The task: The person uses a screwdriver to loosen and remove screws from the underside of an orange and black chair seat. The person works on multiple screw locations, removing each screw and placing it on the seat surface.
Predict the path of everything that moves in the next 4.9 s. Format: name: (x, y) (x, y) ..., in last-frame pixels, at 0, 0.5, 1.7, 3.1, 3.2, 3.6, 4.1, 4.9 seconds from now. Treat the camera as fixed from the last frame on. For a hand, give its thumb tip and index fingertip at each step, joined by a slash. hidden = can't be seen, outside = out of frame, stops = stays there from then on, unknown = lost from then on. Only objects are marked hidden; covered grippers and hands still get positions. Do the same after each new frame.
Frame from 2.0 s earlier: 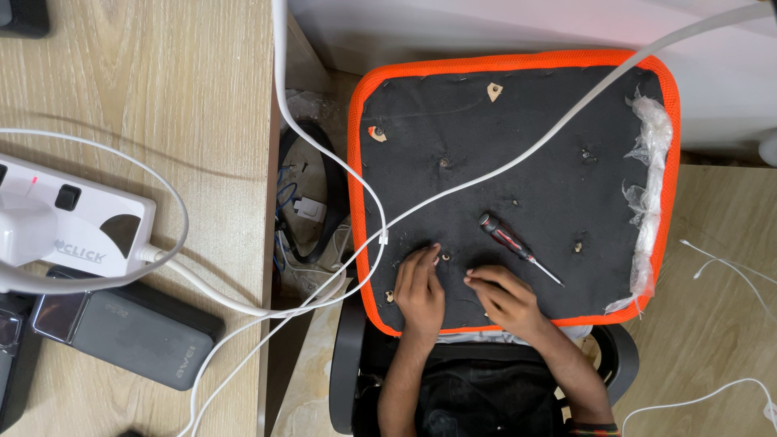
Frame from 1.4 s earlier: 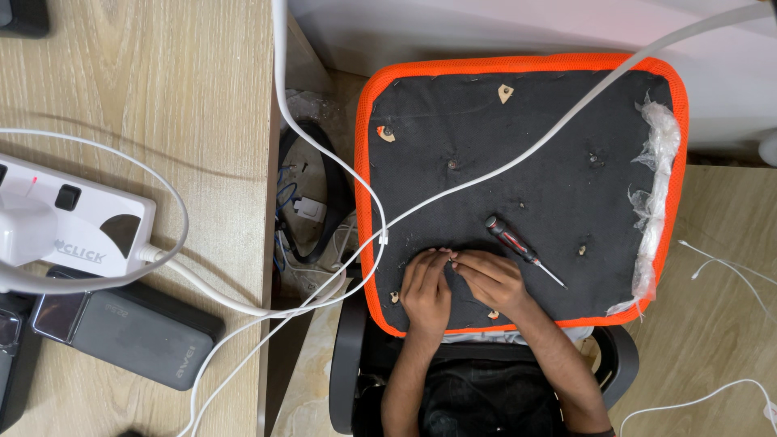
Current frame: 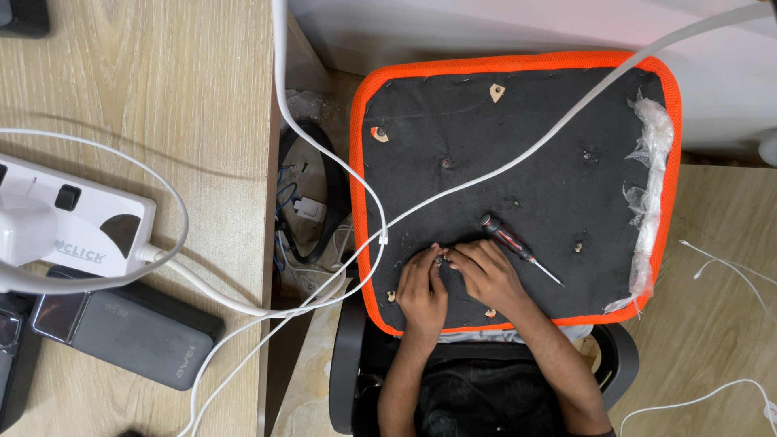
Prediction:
small black screw: hidden hidden hidden hidden hidden (467, 270) (579, 246) (578, 250)
left hand: (433, 259)/(434, 248) (431, 259)/(433, 248) (431, 260)/(434, 248) (435, 261)/(437, 249) (443, 262)/(443, 251) (465, 273)/(466, 262) (457, 264)/(465, 250) (458, 264)/(461, 252)
right hand: (456, 260)/(450, 253) (452, 258)/(448, 252) (443, 266)/(449, 252) (453, 263)/(459, 256) (457, 266)/(460, 257) (469, 271)/(474, 268) (582, 244)/(589, 242) (582, 251)/(587, 251)

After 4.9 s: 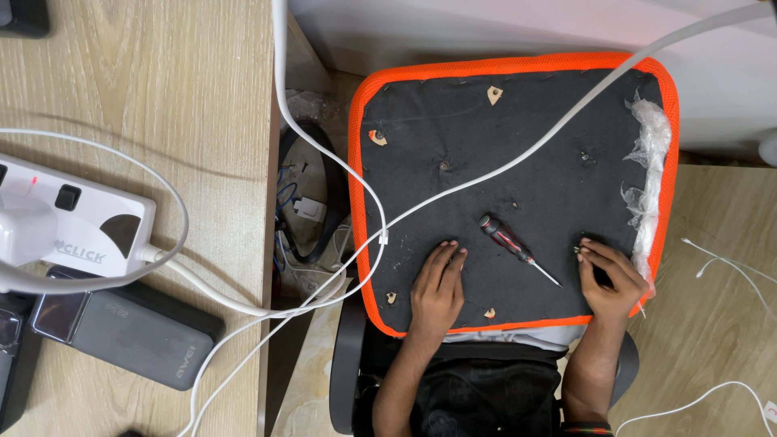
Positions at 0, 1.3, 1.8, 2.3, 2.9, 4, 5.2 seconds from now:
orange and black chair seat: (512, 195) (501, 196) (477, 196) stops
small black screw: hidden (444, 263) (430, 272) hidden hidden hidden hidden
small black screw: (578, 249) (565, 247) (555, 241) (548, 241) stops
left hand: (458, 263)/(461, 251) (448, 266)/(441, 250) (437, 271)/(422, 260) (433, 276)/(428, 267) stops
right hand: (582, 250)/(587, 250) (570, 253)/(570, 246) (551, 246)/(558, 236) (547, 247)/(552, 240) (547, 242)/(559, 236) (548, 243)/(555, 237) (560, 244)/(551, 239)

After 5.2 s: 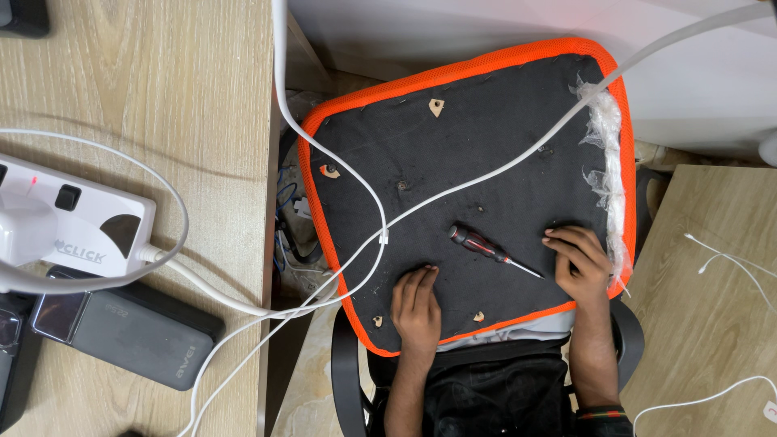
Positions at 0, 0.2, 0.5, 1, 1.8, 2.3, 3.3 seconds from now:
right hand: (560, 243)/(551, 238) (562, 242)/(551, 238) (560, 242)/(554, 235) (541, 240)/(561, 237) stops

